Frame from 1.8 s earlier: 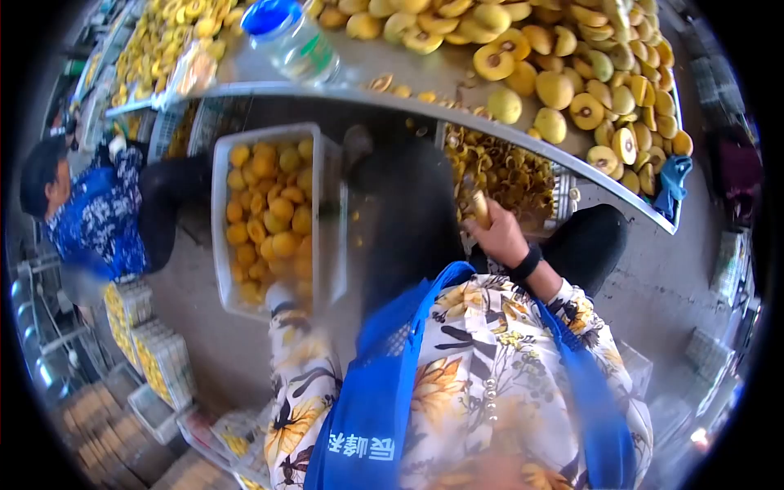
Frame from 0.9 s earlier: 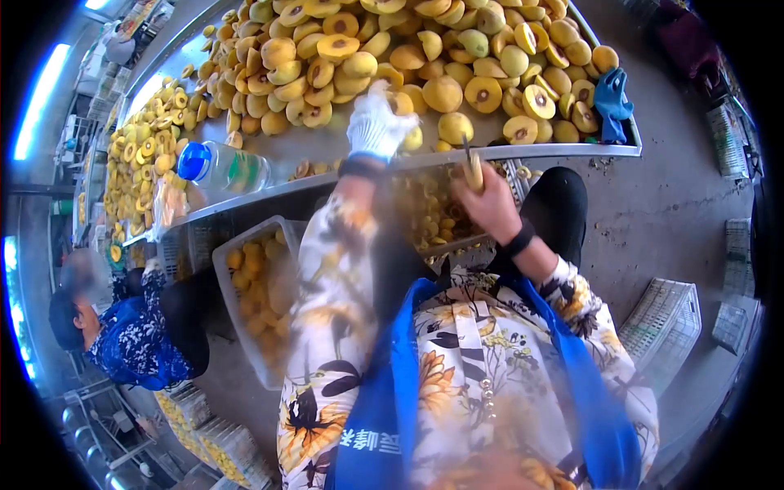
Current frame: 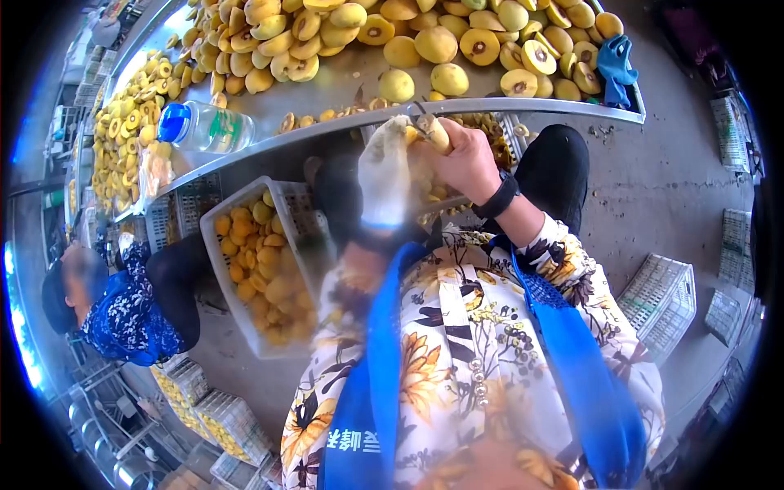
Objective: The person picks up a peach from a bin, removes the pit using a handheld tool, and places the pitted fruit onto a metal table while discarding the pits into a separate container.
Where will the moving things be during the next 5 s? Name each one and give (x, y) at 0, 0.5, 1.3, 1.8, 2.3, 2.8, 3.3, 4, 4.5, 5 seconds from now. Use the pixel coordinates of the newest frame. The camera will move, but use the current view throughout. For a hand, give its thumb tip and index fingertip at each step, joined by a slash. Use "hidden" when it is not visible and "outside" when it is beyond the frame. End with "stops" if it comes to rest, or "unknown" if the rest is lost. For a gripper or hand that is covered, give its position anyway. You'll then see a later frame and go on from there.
wooden-handled pitting tool: (432, 130) (412, 150) (397, 161) (392, 172) (387, 192) (413, 181) (378, 195) (360, 208) (361, 211) (418, 184)
yellow peach half: (413, 135) (388, 142) (381, 145) (386, 149) (393, 156) (241, 264) hidden hidden hidden hidden
left hand: (394, 124)/(411, 123) (354, 128)/(373, 120) (347, 127)/(362, 118) (361, 123)/(382, 132) (373, 133)/(383, 140) (216, 265)/(226, 259) (285, 344)/(276, 341) (284, 345)/(281, 342) (285, 337)/(282, 338) (324, 124)/(306, 117)
right hand: (419, 150)/(419, 135) (414, 171)/(429, 166) (398, 188)/(405, 184) (394, 201)/(393, 199) (386, 212)/(384, 210) (413, 192)/(409, 193) (379, 210)/(380, 209) (362, 225)/(366, 223) (358, 235)/(363, 229) (409, 202)/(414, 194)

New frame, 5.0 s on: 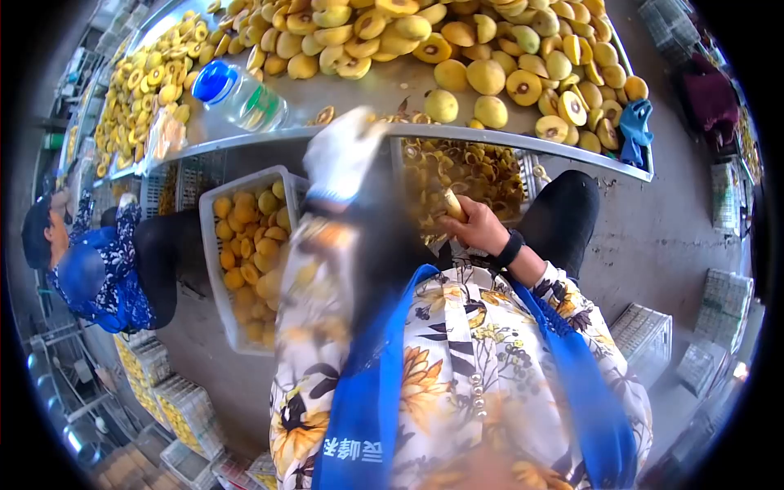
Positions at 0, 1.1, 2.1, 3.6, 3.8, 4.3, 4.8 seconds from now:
wooden-handled pitting tool: (453, 203) (457, 175) (425, 204) (440, 200) (454, 203) (508, 195) (502, 182)
greenish-yellow peach half: (441, 107) (438, 157) (333, 191) hidden hidden hidden hidden
yellow peach half: (451, 75) (451, 75) (451, 75) (451, 75) (451, 75) (451, 75) (448, 117)
left hand: (384, 125)/(363, 113) (415, 142)/(430, 135) (294, 184)/(327, 182) (266, 201)/(258, 196) (417, 98)/(420, 78) (453, 74)/(440, 62) (474, 88)/(461, 72)
right hand: (443, 218)/(447, 212) (454, 199)/(472, 194) (428, 218)/(423, 220) (430, 219)/(429, 213) (443, 221)/(441, 212) (494, 208)/(496, 196) (490, 198)/(496, 184)

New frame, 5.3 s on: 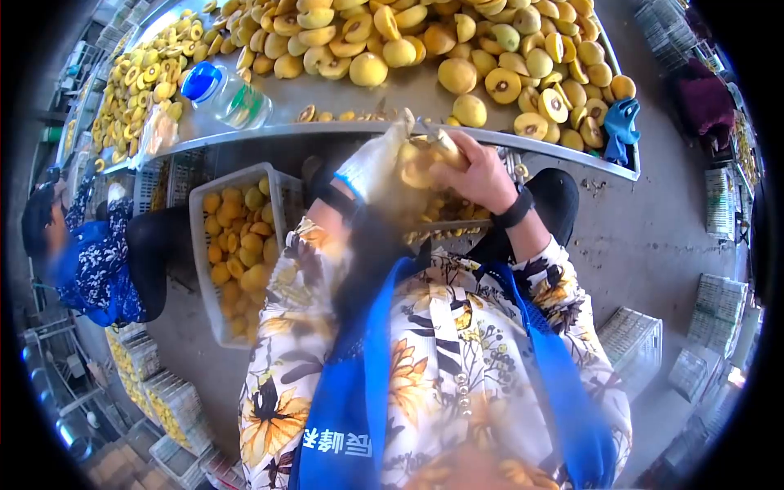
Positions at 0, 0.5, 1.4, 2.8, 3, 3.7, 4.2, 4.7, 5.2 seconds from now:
wooden-handled pitting tool: (447, 147) (444, 173) (426, 198) (442, 179) (425, 183) (399, 196) (426, 192) (510, 189) (465, 163)
yellow peach half: (419, 163) (416, 177) (413, 180) (340, 194) hidden hidden hidden hidden hidden
yellow peach half: (469, 110) (469, 110) (469, 110) (469, 110) (469, 110) (469, 110) (469, 110) (443, 122) (405, 139)
left hand: (406, 120)/(421, 147) (382, 144)/(411, 143) (399, 159)/(416, 158) (281, 201)/(301, 197) (217, 278)/(206, 279) (267, 312)/(258, 302) (257, 263)/(249, 267) (486, 115)/(478, 105) (387, 118)/(422, 125)
right hand: (436, 166)/(444, 132) (428, 188)/(430, 188) (435, 227)/(444, 216) (444, 186)/(431, 188) (423, 193)/(413, 196) (395, 210)/(393, 212) (412, 214)/(416, 210) (491, 201)/(495, 196) (454, 182)/(468, 166)

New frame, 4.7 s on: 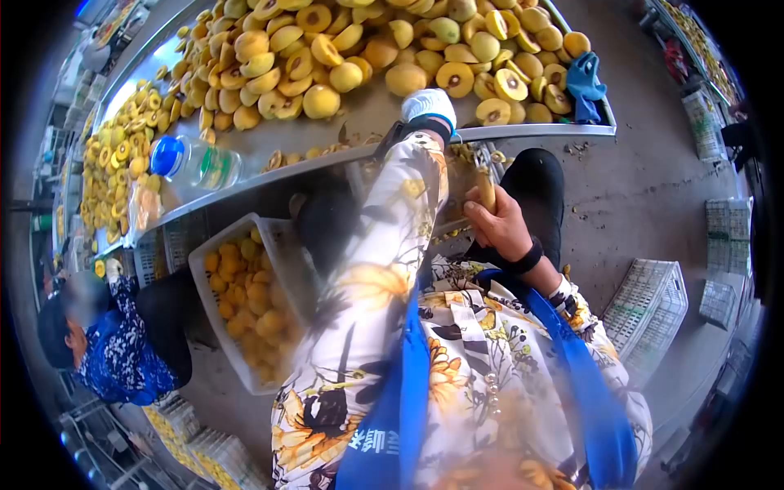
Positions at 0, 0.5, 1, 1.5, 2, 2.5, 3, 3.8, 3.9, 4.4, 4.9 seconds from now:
wooden-handled pitting tool: (485, 186) (433, 173) (418, 194) (410, 205) (402, 214) (391, 236) (410, 189) (397, 195) (402, 198) (453, 169) (471, 161)
yellow peach half: (405, 134) (371, 165) (405, 179) (396, 185) (389, 193) (384, 201) (285, 219) hidden hidden hidden hidden
yellow peach half: hidden hidden (398, 119) (398, 119) (398, 119) (398, 119) (398, 119) (398, 119) (398, 119) (400, 111) (402, 98)
left hand: (446, 115)/(436, 107) (344, 153)/(381, 149) (380, 174)/(392, 166) (374, 173)/(390, 170) (364, 180)/(379, 177) (355, 185)/(364, 192) (249, 237)/(270, 217) (275, 278)/(274, 275) (268, 270)/(268, 272) (434, 116)/(419, 109) (406, 113)/(403, 88)
right hand: (469, 203)/(472, 197) (426, 195)/(437, 175) (424, 218)/(437, 205) (423, 233)/(431, 220) (414, 240)/(422, 227) (390, 259)/(388, 255) (409, 202)/(399, 204) (389, 219)/(389, 215) (393, 222)/(394, 218) (442, 194)/(442, 186) (458, 176)/(467, 161)

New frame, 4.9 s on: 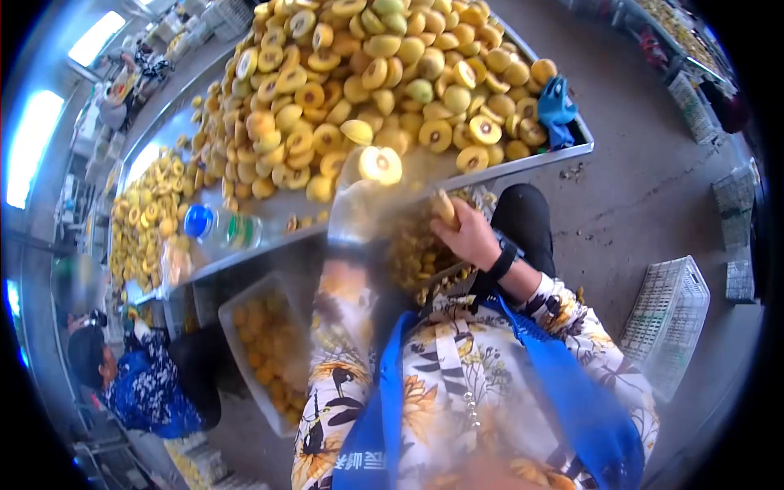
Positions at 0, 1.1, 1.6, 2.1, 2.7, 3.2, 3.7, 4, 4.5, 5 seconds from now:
wooden-handled pitting tool: (445, 208) (398, 253) (391, 258) (385, 259) (407, 252) (390, 264) (380, 266) (404, 253) (416, 225) (386, 210)
yellow peach half: (380, 165) (386, 238) (386, 235) (381, 236) (278, 292) hidden hidden hidden hidden hidden
yellow peach half: hidden (360, 158) (360, 158) (360, 158) (360, 158) (360, 158) (360, 158) (360, 158) (342, 160) (368, 207)
left hand: (380, 179)/(376, 158) (368, 211)/(383, 213) (359, 219)/(379, 220) (348, 218)/(379, 229) (245, 296)/(266, 283) (272, 299)/(267, 293) (275, 294)/(273, 289) (276, 223)/(267, 224) (321, 152)/(341, 152) (335, 198)/(358, 187)
right hand: (434, 223)/(442, 209) (412, 276)/(415, 262) (398, 280)/(400, 258) (388, 287)/(385, 278) (402, 268)/(409, 268) (389, 280)/(397, 278) (377, 280)/(386, 276) (400, 271)/(409, 265) (409, 242)/(417, 229) (393, 236)/(402, 219)

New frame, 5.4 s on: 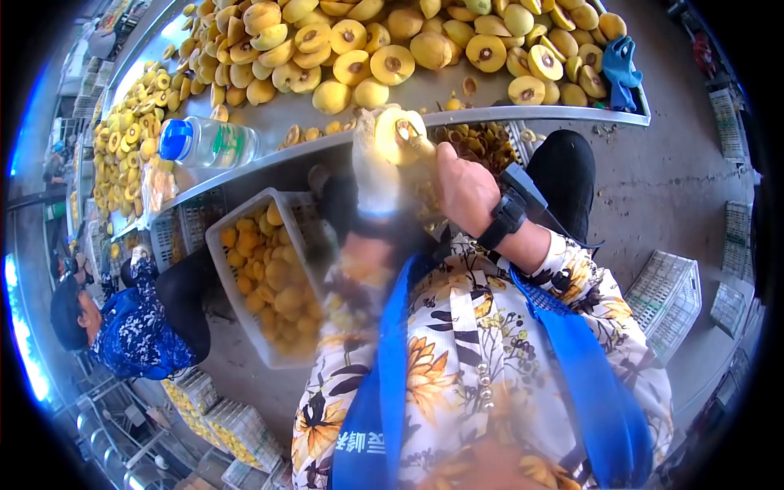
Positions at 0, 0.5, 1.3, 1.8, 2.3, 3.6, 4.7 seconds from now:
wooden-handled pitting tool: (420, 145) (417, 153) (406, 168) (403, 173) (406, 183) (406, 197) (425, 178)
yellow peach half: (399, 135) (396, 141) (382, 153) (388, 148) (398, 149) hidden hidden
left hand: (376, 121)/(394, 108) (374, 126)/(392, 117) (371, 122)/(394, 128) (366, 125)/(393, 129) (373, 123)/(396, 128) (247, 261)/(244, 263) (272, 168)/(264, 169)
right hand: (439, 178)/(448, 165) (428, 189)/(439, 172) (428, 200)/(430, 188) (412, 203)/(415, 192) (410, 215)/(408, 207) (403, 217)/(407, 203) (419, 197)/(423, 177)

